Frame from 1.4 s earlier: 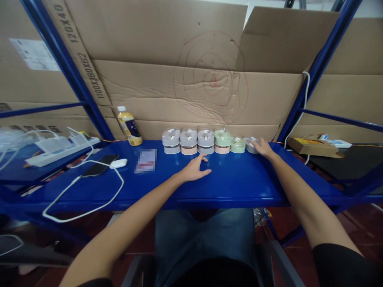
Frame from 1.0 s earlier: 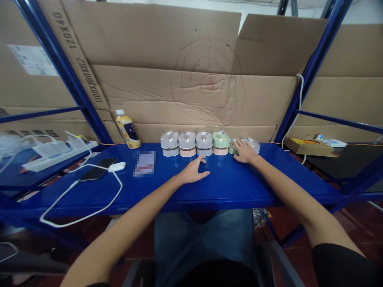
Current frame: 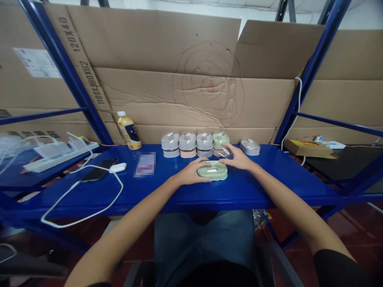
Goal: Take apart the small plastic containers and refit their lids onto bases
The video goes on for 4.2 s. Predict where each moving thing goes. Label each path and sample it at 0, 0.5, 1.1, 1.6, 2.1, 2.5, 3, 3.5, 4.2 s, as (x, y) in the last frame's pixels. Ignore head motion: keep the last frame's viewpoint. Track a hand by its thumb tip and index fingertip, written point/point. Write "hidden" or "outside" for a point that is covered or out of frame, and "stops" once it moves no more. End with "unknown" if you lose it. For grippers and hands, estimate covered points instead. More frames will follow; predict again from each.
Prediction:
green plastic container with clear lid: (212, 171) (202, 152) (212, 169) (214, 168) (222, 169) (242, 157) (239, 153) (236, 147) (236, 147)
green plastic container with clear lid: (221, 139) (221, 139) (221, 139) (221, 139) (221, 139) (221, 139) (220, 140) (225, 136) (210, 168)
left hand: (211, 182)/(214, 167) (197, 157)/(198, 156) (211, 176)/(212, 166) (212, 181)/(206, 152) (210, 175)/(207, 156) (209, 173)/(208, 160) (209, 172)/(209, 162) (209, 170)/(206, 156) (209, 181)/(209, 158)
right hand: (219, 161)/(220, 144) (226, 155)/(228, 144) (223, 171)/(217, 152) (215, 178)/(207, 158) (224, 181)/(220, 159) (242, 162)/(246, 152) (218, 145)/(229, 139) (227, 141)/(234, 133) (213, 180)/(208, 157)

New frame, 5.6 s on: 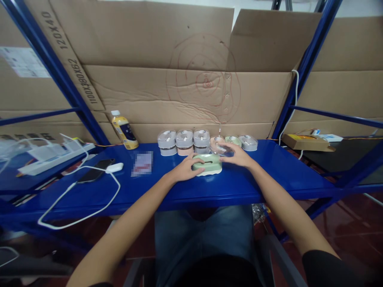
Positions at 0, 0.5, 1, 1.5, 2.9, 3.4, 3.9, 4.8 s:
green plastic container with clear lid: (207, 163) (211, 164) (216, 151) (246, 135) stops
pink plastic container with clear lid: (218, 143) (218, 143) (218, 143) (218, 143) (208, 167) (197, 146) (210, 165) (210, 165)
left hand: (205, 169)/(206, 164) (209, 178)/(205, 151) (204, 166)/(198, 146) (203, 164)/(199, 149) (208, 179)/(211, 165) (192, 154)/(195, 155) (205, 173)/(209, 162) (209, 180)/(204, 147)
right hand: (219, 159)/(216, 145) (211, 173)/(205, 156) (220, 161)/(218, 142) (242, 136)/(256, 132) (218, 155)/(220, 141) (224, 148)/(226, 139) (221, 163)/(217, 146) (209, 174)/(199, 158)

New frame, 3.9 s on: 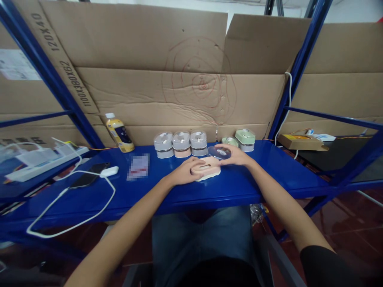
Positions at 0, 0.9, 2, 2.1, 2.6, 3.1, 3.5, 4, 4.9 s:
pink plastic container with clear lid: (206, 167) (207, 166) (209, 167) (208, 168) (209, 168) (210, 169) (219, 156) (218, 152) (214, 145)
grey plastic container with clear lid: (198, 140) (198, 140) (198, 140) (198, 140) (198, 140) (198, 140) (198, 140) (196, 140) (204, 168)
left hand: (203, 175)/(207, 163) (206, 182)/(201, 149) (207, 180)/(201, 151) (207, 181)/(201, 151) (207, 181)/(201, 151) (207, 179)/(204, 155) (202, 171)/(203, 160) (202, 170)/(204, 162) (202, 180)/(202, 155)
right hand: (218, 164)/(214, 148) (207, 176)/(197, 160) (204, 176)/(200, 158) (204, 176)/(200, 158) (204, 176)/(199, 158) (213, 182)/(206, 160) (221, 163)/(221, 149) (195, 144)/(206, 137) (215, 180)/(203, 158)

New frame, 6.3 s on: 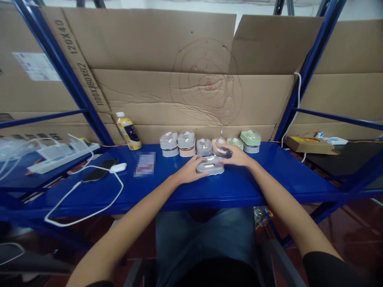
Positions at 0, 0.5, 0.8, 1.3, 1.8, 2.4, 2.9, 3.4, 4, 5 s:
grey plastic container with clear lid: (210, 165) (210, 164) (209, 162) (232, 136) (235, 138) stops
grey plastic container with clear lid: (204, 147) (204, 147) (204, 147) (204, 147) (204, 147) (202, 161) (203, 166) (204, 157) (209, 166) (208, 164)
left hand: (209, 174)/(209, 161) (210, 178)/(206, 151) (207, 173)/(202, 150) (203, 163)/(201, 152) (204, 165)/(203, 156) (203, 159)/(199, 150) (206, 179)/(203, 148) (204, 163)/(205, 160) (208, 179)/(209, 159) (210, 178)/(202, 147)
right hand: (218, 162)/(215, 147) (209, 175)/(203, 156) (214, 173)/(209, 153) (225, 137)/(236, 131) (217, 139)/(225, 132) (202, 166)/(207, 154) (212, 171)/(204, 151) (221, 151)/(221, 140) (220, 169)/(212, 150) (214, 174)/(200, 156)

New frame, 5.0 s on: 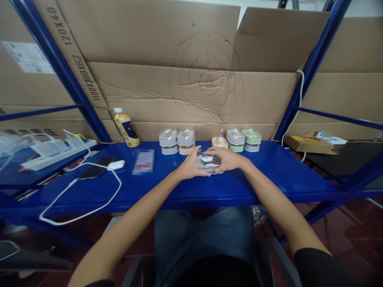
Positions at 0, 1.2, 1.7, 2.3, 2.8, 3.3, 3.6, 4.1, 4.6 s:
grey plastic container with clear lid: (209, 163) (208, 158) (197, 146) (202, 144) stops
grey plastic container with clear lid: (186, 137) (186, 137) (186, 137) (187, 135) (206, 163) (207, 163) (207, 162) (201, 150) (208, 161)
left hand: (210, 177)/(202, 146) (199, 161)/(198, 154) (188, 151)/(188, 154) (178, 148)/(177, 144) (204, 171)/(202, 150) (207, 174)/(203, 148) (206, 168)/(207, 163) (198, 155)/(199, 154) (209, 172)/(202, 148)
right hand: (214, 172)/(200, 155) (215, 170)/(213, 153) (195, 141)/(201, 138) (183, 139)/(194, 131) (217, 172)/(208, 154) (206, 168)/(204, 150) (221, 144)/(223, 136) (222, 143)/(222, 136) (209, 171)/(203, 152)

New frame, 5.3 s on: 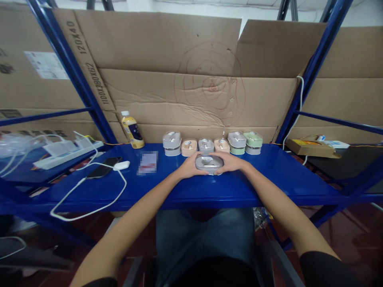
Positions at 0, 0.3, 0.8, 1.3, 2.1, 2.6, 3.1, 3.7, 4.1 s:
grey plastic container with clear lid: (209, 163) (215, 143) (220, 139) stops
pink plastic container with clear lid: (189, 147) (189, 147) (188, 148) (191, 158) (211, 166) (202, 150) (211, 164) (202, 167) (191, 158)
left hand: (209, 174)/(204, 155) (200, 156)/(195, 143) (199, 158)/(195, 148) (195, 166)/(192, 152) (209, 174)/(213, 166) (199, 157)/(200, 154) (211, 175)/(205, 151) (203, 179)/(202, 159) (194, 164)/(186, 154)
right hand: (214, 175)/(206, 155) (216, 151)/(219, 136) (214, 142)/(225, 135) (208, 155)/(210, 150) (225, 148)/(224, 143) (225, 148)/(226, 140) (211, 173)/(208, 154) (207, 175)/(203, 155) (208, 164)/(207, 156)

